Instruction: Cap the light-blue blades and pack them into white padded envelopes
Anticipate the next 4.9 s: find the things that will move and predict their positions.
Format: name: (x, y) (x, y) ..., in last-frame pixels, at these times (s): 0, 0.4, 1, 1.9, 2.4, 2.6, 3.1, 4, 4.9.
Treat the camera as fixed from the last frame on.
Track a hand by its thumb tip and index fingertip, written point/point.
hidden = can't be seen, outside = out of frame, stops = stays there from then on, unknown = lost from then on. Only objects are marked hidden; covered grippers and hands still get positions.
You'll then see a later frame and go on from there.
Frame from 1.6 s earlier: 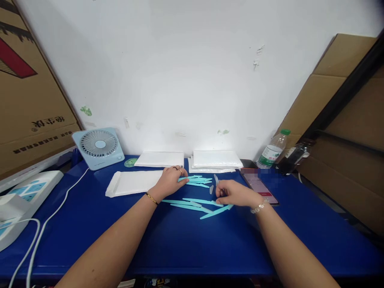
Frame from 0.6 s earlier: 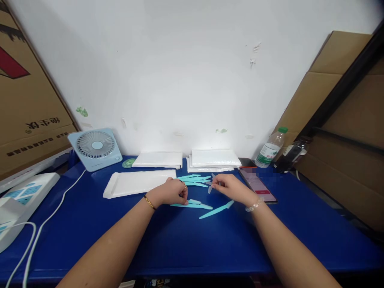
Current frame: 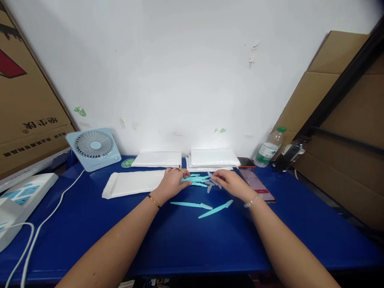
light-blue blade: (216, 210) (216, 210) (216, 210) (198, 192) (199, 192) (199, 192) (199, 192) hidden hidden
light-blue blade: (191, 205) (195, 201) (189, 190) hidden hidden hidden hidden hidden hidden
light-blue blade: hidden hidden hidden hidden hidden hidden (192, 185) (194, 221) (194, 221)
light-blue blade: hidden hidden hidden hidden hidden hidden hidden (194, 188) (199, 182)
left hand: (191, 182)/(188, 179) (193, 202)/(190, 202) (194, 186)/(192, 180) (190, 179)/(188, 186) (192, 182)/(190, 191) (191, 182)/(190, 190) (194, 189)/(194, 198) (196, 197)/(196, 193) (194, 185)/(196, 184)
right hand: (214, 178)/(215, 182) (206, 201)/(210, 201) (222, 196)/(221, 193) (217, 186)/(217, 187) (215, 191)/(213, 192) (214, 179)/(213, 179) (207, 189)/(205, 189) (212, 183)/(209, 181) (214, 173)/(218, 178)

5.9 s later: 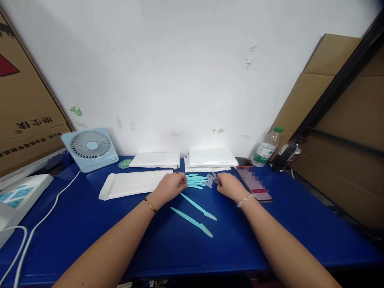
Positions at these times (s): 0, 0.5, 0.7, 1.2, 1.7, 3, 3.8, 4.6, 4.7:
light-blue blade: hidden (190, 183) (191, 184) (194, 196) (197, 202) stops
left hand: (187, 185)/(185, 186) (188, 186)/(186, 187) (188, 189)/(187, 190) (194, 198)/(191, 197) (184, 187)/(184, 188) (183, 184)/(184, 185) (184, 178)/(183, 182) stops
right hand: (222, 186)/(219, 186) (209, 186)/(206, 188) (209, 190)/(206, 191) (206, 199)/(206, 199) (211, 185)/(211, 187) (221, 181)/(220, 180) (215, 177)/(214, 179) stops

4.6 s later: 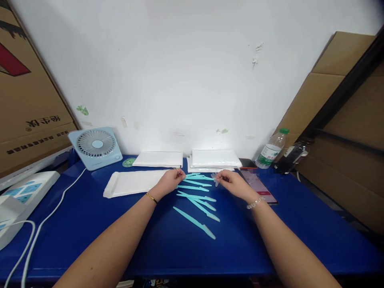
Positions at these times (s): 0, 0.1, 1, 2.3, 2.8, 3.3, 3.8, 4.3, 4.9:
right hand: (218, 179)/(217, 182) (217, 180)/(216, 182) (222, 185)/(219, 186) (221, 176)/(219, 175) (220, 176)/(219, 177) (213, 182)/(212, 184) (215, 184)/(215, 186) (217, 178)/(214, 173) (223, 165)/(223, 168)

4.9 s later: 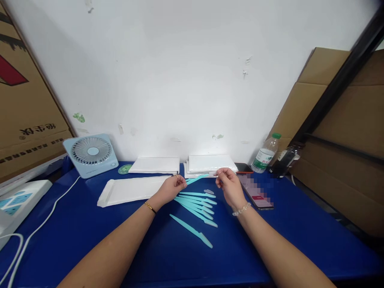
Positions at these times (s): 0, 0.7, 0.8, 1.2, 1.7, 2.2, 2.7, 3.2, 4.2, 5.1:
white padded envelope: (134, 190) (134, 190) (134, 190) (134, 190) (134, 190) (134, 190) (134, 190) (134, 190) (134, 190) (177, 174)
bunch of light-blue blades: (196, 204) (196, 204) (196, 204) (196, 204) (196, 204) (196, 204) (197, 208) (197, 211) (212, 196) (215, 184)
left hand: (187, 184)/(185, 185) (186, 189)/(185, 188) (182, 184)/(182, 181) (180, 183)/(180, 184) (184, 185)/(184, 186) (187, 186)/(186, 187) (191, 218)/(194, 187) (196, 217)/(193, 206) (211, 234)/(213, 214) (170, 161)/(168, 160)
right hand: (219, 171)/(219, 174) (212, 187)/(212, 188) (211, 192)/(211, 191) (210, 186)/(211, 188) (209, 183)/(207, 186) (208, 186)/(206, 187) (205, 198)/(202, 188) (207, 213)/(196, 207) (205, 193)/(200, 197) (203, 186)/(207, 186)

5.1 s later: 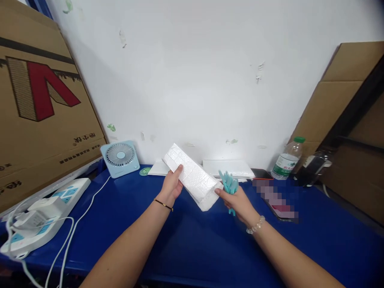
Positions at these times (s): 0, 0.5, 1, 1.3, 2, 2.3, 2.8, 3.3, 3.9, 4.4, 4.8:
white padded envelope: (192, 176) (199, 195) (207, 181) (197, 181) (188, 191) (200, 193) (226, 163) stops
white padded envelope: (161, 167) (161, 167) (161, 167) (161, 167) (161, 167) (161, 167) (161, 167) (167, 169) (185, 183) (183, 176) (146, 162)
bunch of light-blue blades: (229, 188) (232, 189) (261, 154) (215, 163) hidden hidden hidden hidden hidden hidden hidden
bunch of light-blue blades: hidden hidden hidden hidden hidden hidden hidden hidden hidden (212, 201) (198, 201)
left hand: (185, 165)/(183, 164) (199, 214)/(210, 175) (208, 193)/(205, 172) (207, 191)/(203, 172) (193, 193)/(208, 178) (200, 181)/(204, 177) (167, 168)/(167, 168) (172, 172)/(171, 173) (178, 166)/(176, 163) (178, 163)/(176, 157) (141, 150)/(145, 144)
right hand: (217, 190)/(221, 190) (222, 193)/(230, 194) (255, 144)/(247, 151) (202, 157)/(199, 155) (199, 164)/(196, 162) (201, 165)/(203, 156) (245, 156)/(248, 160) (191, 175)/(189, 174) (214, 207)/(209, 182) (207, 214)/(205, 183) (208, 210)/(202, 193)

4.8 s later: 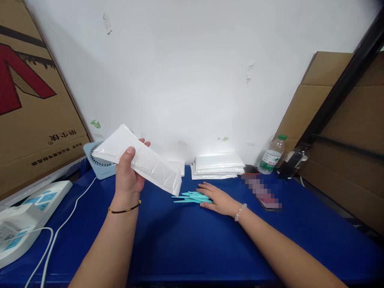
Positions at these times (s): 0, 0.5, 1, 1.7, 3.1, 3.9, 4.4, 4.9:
white padded envelope: (139, 160) (145, 192) stops
bunch of light-blue blades: (194, 198) (208, 204) stops
light-blue blade: hidden hidden (201, 197) (200, 185) stops
left hand: (134, 147)/(138, 141) (175, 191)/(172, 176) (201, 200)/(198, 198) (193, 187)/(192, 189) (190, 184)/(190, 184) (190, 183)/(190, 186) (200, 201)/(196, 201) (192, 182)/(191, 178)
right hand: (202, 206)/(196, 190) (214, 190)/(208, 186) (212, 197)/(214, 197) (220, 184)/(223, 185) (221, 192)/(222, 190) (224, 187)/(226, 188) (209, 200)/(212, 203) (225, 184)/(228, 187)

